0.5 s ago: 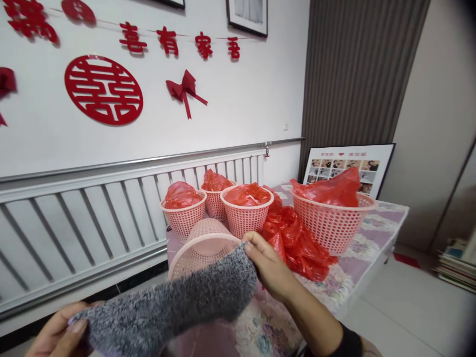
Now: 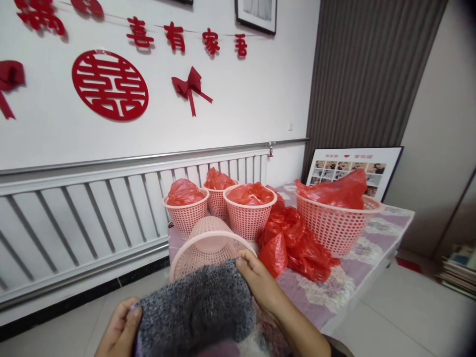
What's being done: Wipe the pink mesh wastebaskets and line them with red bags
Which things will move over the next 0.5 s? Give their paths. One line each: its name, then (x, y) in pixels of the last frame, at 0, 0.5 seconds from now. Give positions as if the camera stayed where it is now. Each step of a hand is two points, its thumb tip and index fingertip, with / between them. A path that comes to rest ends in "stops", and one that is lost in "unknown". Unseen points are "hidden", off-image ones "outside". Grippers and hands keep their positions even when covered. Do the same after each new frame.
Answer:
gray fluffy cleaning cloth: (195, 307) (198, 298)
right hand: (233, 260)/(233, 265) (199, 307)/(188, 302)

